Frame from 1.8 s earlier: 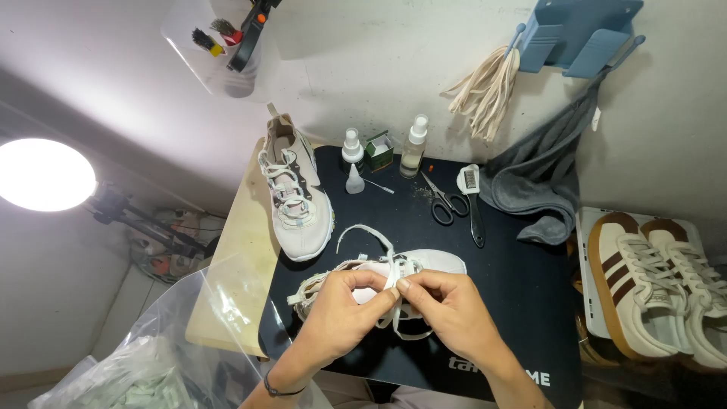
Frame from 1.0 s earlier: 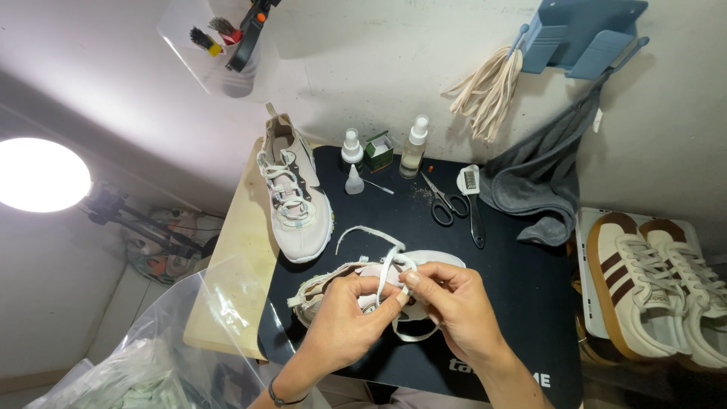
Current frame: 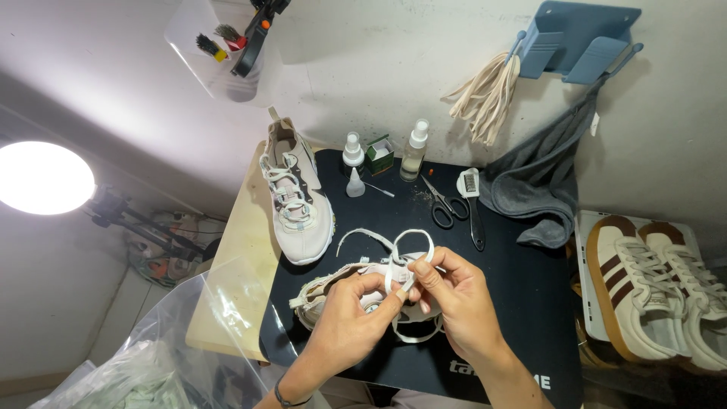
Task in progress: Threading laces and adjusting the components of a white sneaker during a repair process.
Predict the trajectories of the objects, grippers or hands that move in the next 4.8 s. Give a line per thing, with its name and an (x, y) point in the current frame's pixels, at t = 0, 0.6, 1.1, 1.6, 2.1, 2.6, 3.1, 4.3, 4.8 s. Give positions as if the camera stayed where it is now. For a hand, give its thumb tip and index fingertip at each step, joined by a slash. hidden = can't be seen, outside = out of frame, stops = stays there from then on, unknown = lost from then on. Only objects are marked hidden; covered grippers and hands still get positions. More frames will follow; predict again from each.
white shoelace: (404, 257) (442, 232) (481, 216) (437, 216) (400, 273) (407, 274) (414, 245) (406, 230) (422, 228)
left hand: (403, 288)/(413, 307) (390, 287)/(404, 278) (367, 266)/(361, 242) (396, 269)/(396, 264) (399, 245)/(407, 242) (407, 242)/(415, 234) (419, 245)/(419, 250) (418, 250)/(429, 261) (420, 250)/(427, 270)
right hand: (416, 265)/(411, 275) (470, 200)/(460, 217) (569, 151)/(537, 170) (502, 179)/(483, 192) (428, 279)/(425, 290) (405, 268)/(400, 274) (415, 217)/(408, 222) (406, 239)/(406, 252) (411, 224)/(407, 236)

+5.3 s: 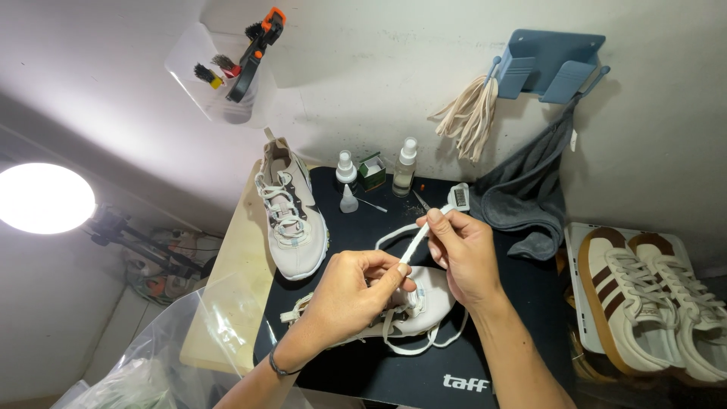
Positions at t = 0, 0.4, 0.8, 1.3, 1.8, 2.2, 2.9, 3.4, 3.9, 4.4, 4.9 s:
white sneaker: (379, 309) (379, 309) (379, 309) (374, 307) (376, 309) (377, 309) (373, 310) (370, 311) (367, 297) stops
white shoelace: (416, 242) (412, 243) (411, 240) (403, 251) (401, 253) (400, 256) (390, 260) (387, 264) (377, 271) (382, 295) (380, 280)
left hand: (407, 269)/(413, 285) (404, 265)/(410, 279) (365, 274)/(351, 289) (360, 301)/(345, 298) (372, 314)/(359, 297) (366, 302)/(357, 261) (358, 292)/(365, 268) (357, 291)/(360, 263) (353, 285)/(349, 261) stops
right hand: (431, 212)/(418, 226) (414, 230)/(399, 234) (394, 253)/(397, 263) (392, 270)/(393, 280) (389, 274)/(392, 283) (388, 279)/(393, 290) (380, 286)/(388, 299) (384, 290)/(394, 298) (385, 292)/(389, 306) (406, 356)/(411, 359) (384, 296)/(391, 309)

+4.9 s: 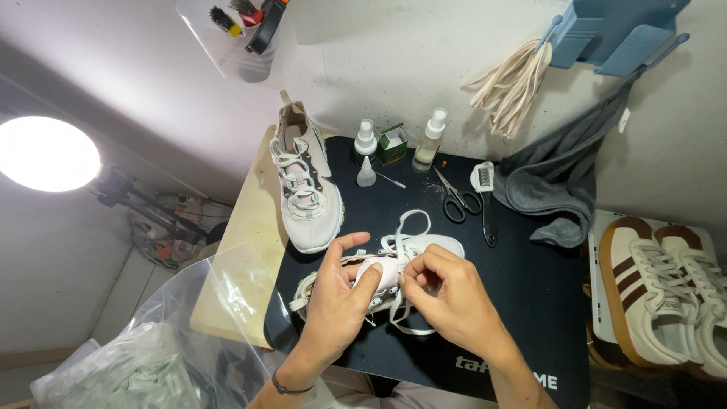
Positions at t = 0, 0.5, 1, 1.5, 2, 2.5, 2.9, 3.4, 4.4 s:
white shoelace: (401, 261) (401, 269) (405, 289) (400, 289) (406, 321) (403, 312) (412, 325) stops
right hand: (405, 278)/(411, 292) (411, 283)/(419, 291) (434, 352)/(438, 356) (412, 294)/(419, 303) (397, 281)/(407, 285) (420, 321)/(422, 321) (407, 267)/(415, 274) (392, 265)/(404, 273) (405, 274)/(413, 287)

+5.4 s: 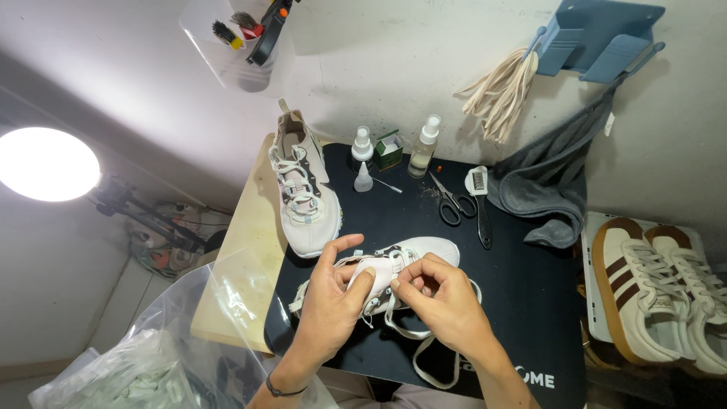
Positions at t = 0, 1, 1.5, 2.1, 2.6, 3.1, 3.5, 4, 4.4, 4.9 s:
white shoelace: (404, 327) (401, 313) (409, 317) (403, 265) (402, 267) (412, 253) (416, 238) (428, 238) (434, 236) (419, 268)
left hand: (369, 272)/(365, 241) (365, 268)/(366, 240) (379, 281)/(374, 268) (403, 270)/(405, 278) (404, 252)/(411, 257) (417, 258)/(412, 256) (415, 255)/(419, 261) (414, 262)/(415, 271) (412, 260)/(417, 271) (399, 268)/(399, 277)
right hand: (394, 282)/(398, 293) (395, 295)/(401, 308) (405, 288)/(397, 292) (422, 243)/(391, 258) (395, 281)/(397, 295) (412, 243)/(411, 265) (418, 236)/(397, 239) (412, 247)/(400, 248) (411, 250)/(407, 259) (435, 241)/(442, 251)

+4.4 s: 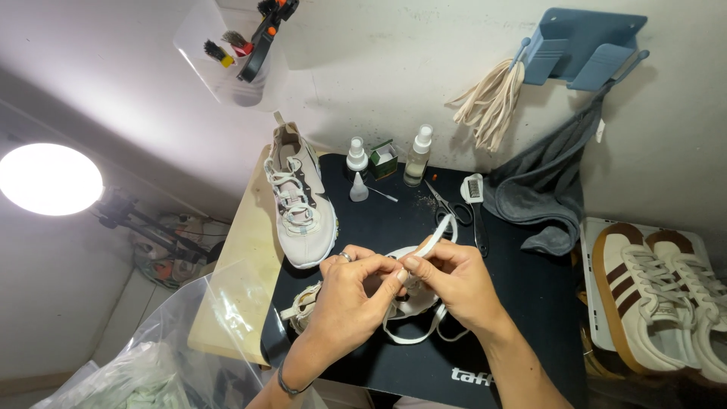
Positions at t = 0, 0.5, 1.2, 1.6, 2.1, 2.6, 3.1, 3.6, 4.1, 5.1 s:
white shoelace: (427, 245) (412, 278) (390, 292) (393, 296) (391, 297) (385, 298) (381, 301) (347, 294) (380, 301) (366, 294)
left hand: (405, 270)/(411, 281) (392, 278)/(393, 287) (377, 292)/(380, 287) (377, 310)/(377, 291) (374, 305)/(376, 306) (376, 300)/(376, 303) (367, 297)/(379, 294) (290, 237)/(293, 238) (372, 296)/(373, 304) (356, 289)/(350, 296)
right hand: (405, 260)/(401, 268) (427, 251)/(435, 261) (396, 288)/(388, 283) (407, 289)/(400, 290) (402, 292)/(399, 296) (392, 294)/(393, 299) (383, 302)/(381, 297) (383, 304)/(384, 301) stops

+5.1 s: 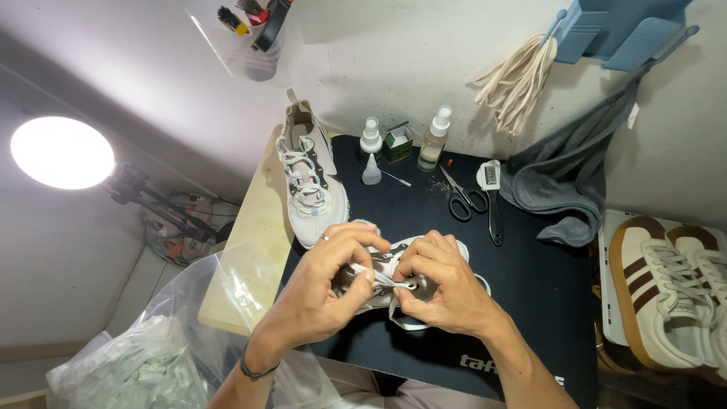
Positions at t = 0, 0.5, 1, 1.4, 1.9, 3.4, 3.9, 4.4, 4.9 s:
white shoelace: (378, 278) (362, 266) (370, 248) (371, 246) (371, 246) (383, 253) (402, 211) (409, 217) (408, 220)
left hand: (370, 273)/(363, 280) (371, 270)/(361, 279) (363, 263)/(361, 257) (356, 280)/(342, 287) (369, 268)/(354, 285) (364, 245)/(381, 274) (403, 292)/(391, 295) (398, 279)/(395, 293) (395, 285)/(391, 293)
right hand: (397, 290)/(400, 286) (395, 295)/(400, 278) (390, 299)/(406, 282) (397, 304)/(414, 293) (400, 307)/(419, 303) (388, 254)/(398, 246) (413, 179)/(419, 167) (426, 153)/(420, 133) (418, 149)/(419, 132)

